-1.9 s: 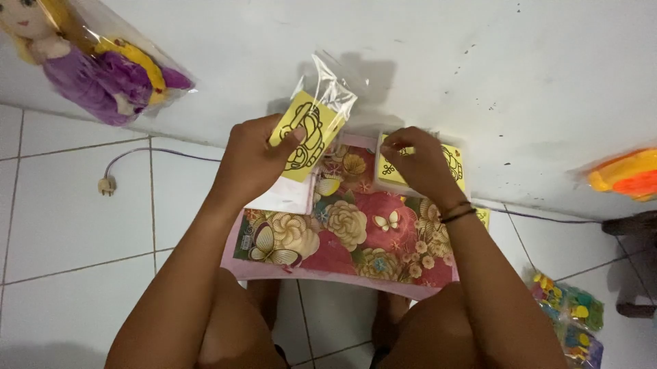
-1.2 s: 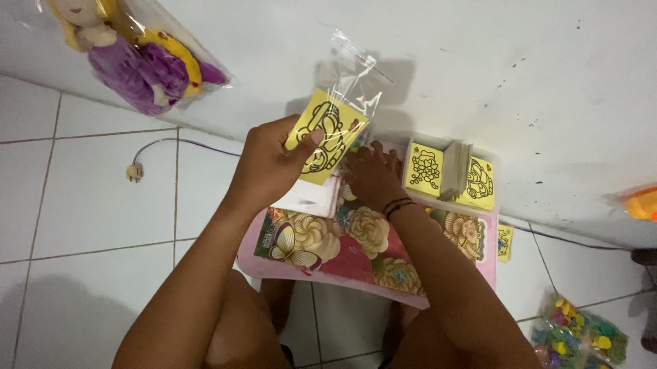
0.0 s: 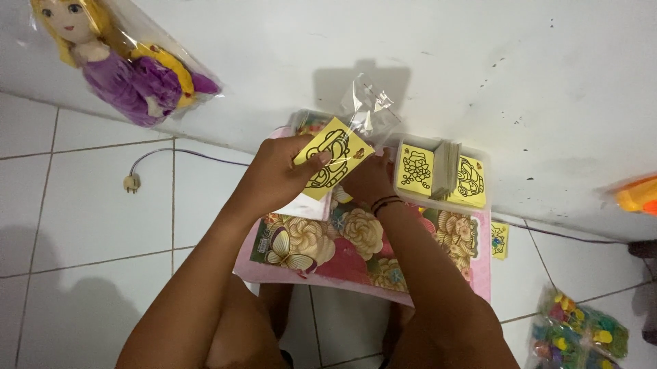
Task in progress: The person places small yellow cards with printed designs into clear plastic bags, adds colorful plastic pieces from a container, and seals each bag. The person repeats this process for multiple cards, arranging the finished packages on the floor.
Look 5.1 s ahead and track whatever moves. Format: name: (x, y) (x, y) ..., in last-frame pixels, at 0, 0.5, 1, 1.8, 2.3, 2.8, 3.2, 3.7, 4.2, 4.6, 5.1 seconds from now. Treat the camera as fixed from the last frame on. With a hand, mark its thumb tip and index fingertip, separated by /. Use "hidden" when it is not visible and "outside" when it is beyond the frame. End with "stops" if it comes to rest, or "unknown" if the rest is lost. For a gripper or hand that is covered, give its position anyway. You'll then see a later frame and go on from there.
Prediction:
clear plastic bag with yellow car card: (336, 154) (335, 155) (341, 172) (363, 199) (371, 204) (377, 206) (374, 208) (375, 219) (375, 220) (378, 217) (378, 216)
small bunch of colorful plastic pieces: hidden hidden (398, 139) (407, 190) (417, 192) (386, 192) (383, 192) (376, 204) (370, 204) (364, 200) (364, 202)
left hand: (325, 154)/(332, 164) (322, 154)/(327, 163) (326, 171)/(328, 176) (357, 195)/(371, 189) (362, 196)/(371, 192) (368, 198)/(366, 206) (365, 199)/(370, 201) (371, 209)/(372, 214) (361, 203)/(369, 205) (372, 207)/(379, 197) (366, 212)/(380, 192)
right hand: (346, 170)/(357, 173) (345, 173)/(364, 173) (396, 144)/(401, 133) (434, 175)/(435, 158) (444, 176)/(438, 155) (413, 185)/(419, 160) (415, 187)/(432, 152) (386, 205)/(379, 180) (382, 206)/(380, 191) (377, 198)/(377, 196) (379, 201)/(377, 190)

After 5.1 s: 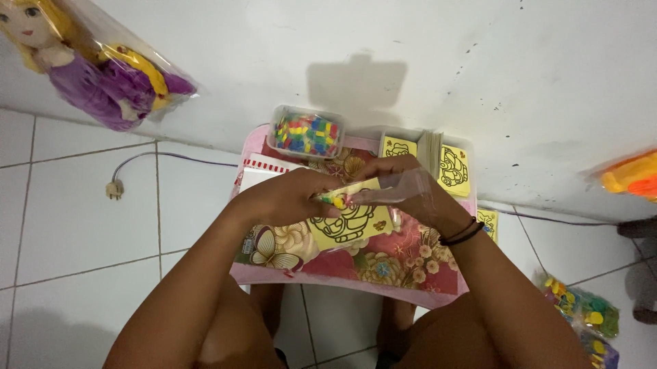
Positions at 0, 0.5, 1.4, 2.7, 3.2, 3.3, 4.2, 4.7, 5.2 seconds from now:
clear plastic bag with yellow car card: (351, 213) (352, 214) (327, 160) (331, 174) (329, 176) (329, 176) (342, 184) (351, 188) (350, 187)
small bunch of colorful plastic pieces: (336, 200) (338, 202) (307, 153) (316, 165) (314, 168) (313, 168) (325, 172) (335, 177) (332, 175)
left hand: (338, 211)/(354, 189) (341, 213)/(357, 190) (310, 162)/(314, 164) (314, 175)/(324, 163) (310, 179)/(325, 161) (310, 179)/(325, 161) (328, 180)/(343, 161) (336, 183)/(353, 172) (333, 180)/(347, 177)
right hand: (350, 199)/(348, 188) (347, 198)/(351, 189) (374, 167)/(377, 162) (351, 182)/(362, 165) (360, 173)/(368, 165) (363, 170)/(371, 165) (461, 131)/(458, 129) (425, 156)/(419, 154) (401, 173)/(398, 165)

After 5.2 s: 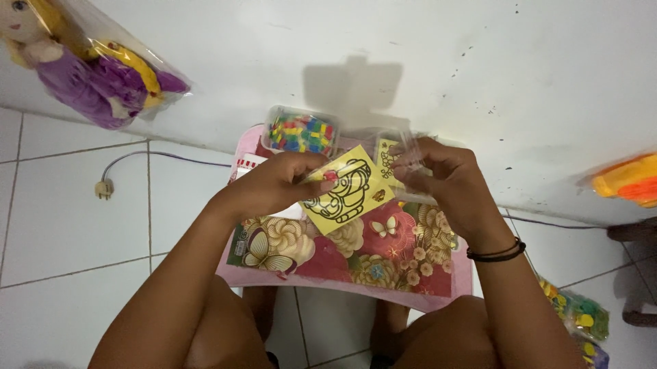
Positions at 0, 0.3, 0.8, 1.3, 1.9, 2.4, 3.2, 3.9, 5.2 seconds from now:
clear plastic bag with yellow car card: (347, 189) (345, 190) (349, 194) (345, 193) (342, 197) (344, 199) (342, 204) (340, 206) (343, 185)
small bunch of colorful plastic pieces: (328, 176) (328, 178) (331, 182) (330, 181) (332, 187) (322, 193) (322, 198) (322, 201) (321, 188)
left hand: (330, 181)/(344, 178) (331, 182)/(345, 180) (335, 189)/(353, 179) (329, 188)/(350, 169) (330, 192)/(345, 176) (329, 208)/(345, 174) (335, 221)/(354, 177) (333, 221)/(352, 182) (327, 205)/(342, 162)
right hand: (398, 175)/(395, 166) (394, 180)/(396, 167) (395, 179)/(390, 166) (377, 179)/(376, 166) (373, 182)/(373, 183) (374, 184)/(375, 195) (367, 199)/(379, 204) (352, 202)/(398, 205) (422, 136)/(408, 149)

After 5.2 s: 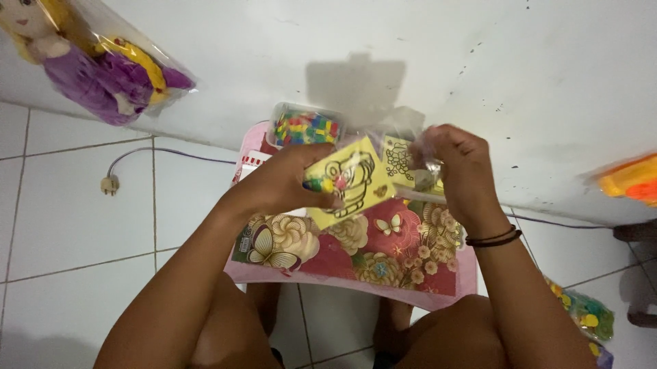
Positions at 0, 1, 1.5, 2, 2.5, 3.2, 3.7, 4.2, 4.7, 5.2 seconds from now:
clear plastic bag with yellow car card: (349, 181) (375, 184) (376, 187) (370, 179) (363, 166) (369, 178) (364, 190) (364, 194) (373, 200) (368, 202)
small bunch of colorful plastic pieces: (326, 184) (369, 195) (368, 199) (359, 190) (359, 175) (364, 195) (360, 208) (359, 212) (368, 217) (367, 220)
left hand: (333, 201)/(348, 158) (344, 170)/(350, 136) (335, 156)/(353, 150) (338, 163)/(347, 148) (331, 149)/(339, 135) (336, 154)/(340, 135) (334, 159)/(345, 133) (336, 163)/(348, 143) (332, 177)/(340, 174) (343, 192)/(355, 175)
right hand: (428, 132)/(414, 145) (401, 159)/(393, 170) (407, 147)/(394, 169) (412, 147)/(399, 140) (386, 164)/(389, 156) (396, 152)/(415, 180) (396, 154)/(400, 182) (391, 159)/(390, 175) (393, 157)/(393, 176) (388, 160)/(390, 179)

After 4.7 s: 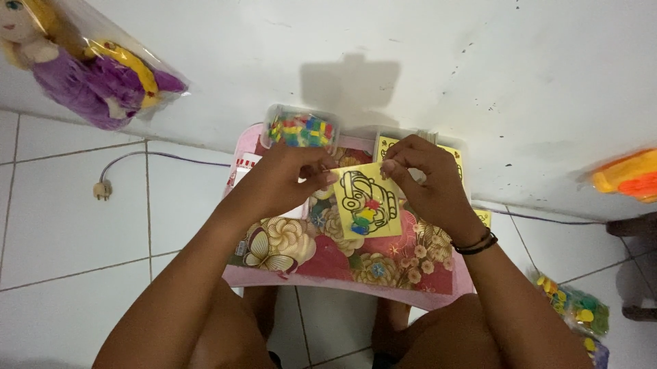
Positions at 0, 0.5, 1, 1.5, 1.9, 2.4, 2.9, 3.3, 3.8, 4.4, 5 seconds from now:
clear plastic bag with yellow car card: (368, 201) (363, 204) (354, 181) (354, 181) (351, 184) (356, 187) (357, 193) (355, 195) (353, 199) (355, 210) (355, 207)
small bunch of colorful plastic pieces: (363, 218) (362, 221) (357, 199) (355, 198) (353, 203) (358, 205) (365, 210) (359, 214) (357, 218) stops
left hand: (327, 179)/(335, 175) (337, 193)/(349, 176) (324, 170)/(327, 169) (323, 172)/(327, 167) (322, 174)/(327, 168) (327, 181)/(328, 170) (331, 192)/(344, 173) (325, 189)/(346, 168) (323, 191)/(344, 166) (331, 198)/(345, 183) (327, 194)/(340, 173)
right hand: (387, 158)/(387, 176) (382, 161)/(384, 180) (378, 177)/(382, 178) (375, 177)/(381, 177) (378, 172)/(382, 180) (381, 171)/(381, 183) (382, 174)/(384, 187) (377, 175)/(373, 182) (375, 180)/(374, 187) (378, 173)/(373, 179) (376, 183)/(374, 179)

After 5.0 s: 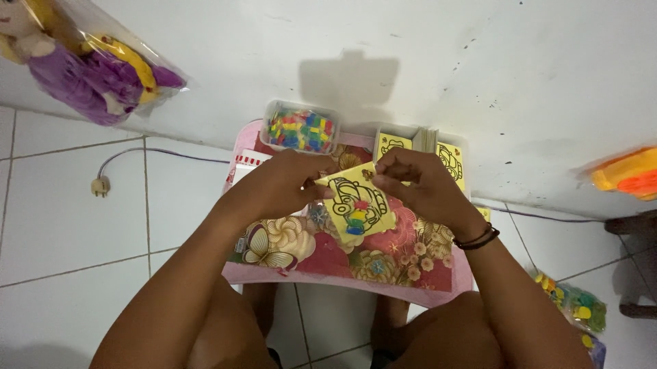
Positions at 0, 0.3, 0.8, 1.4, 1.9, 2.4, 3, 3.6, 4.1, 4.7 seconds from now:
clear plastic bag with yellow car card: (356, 204) (363, 200) (364, 189) (363, 186) (360, 183) (359, 180) (368, 171) (359, 183) (360, 192) (363, 189)
small bunch of colorful plastic pieces: (356, 219) (364, 218) (363, 207) (361, 205) (357, 201) (357, 197) (366, 191) (356, 199) (356, 210) (358, 207)
left hand: (328, 191)/(341, 170) (332, 191)/(340, 176) (333, 195)/(345, 163) (329, 191)/(348, 145) (326, 188)/(343, 148) (323, 184)/(336, 150) (322, 183)/(333, 147) (325, 166)/(330, 159) (323, 171)/(330, 164) (320, 162)/(330, 156)
right hand: (377, 180)/(375, 177) (381, 174)/(381, 168) (388, 164)/(393, 159) (385, 162)/(392, 157) (387, 174)/(391, 160) (387, 169)/(386, 162) (398, 159)/(395, 157) (386, 170)/(388, 170) (386, 161)/(388, 171) (390, 155)/(389, 169)

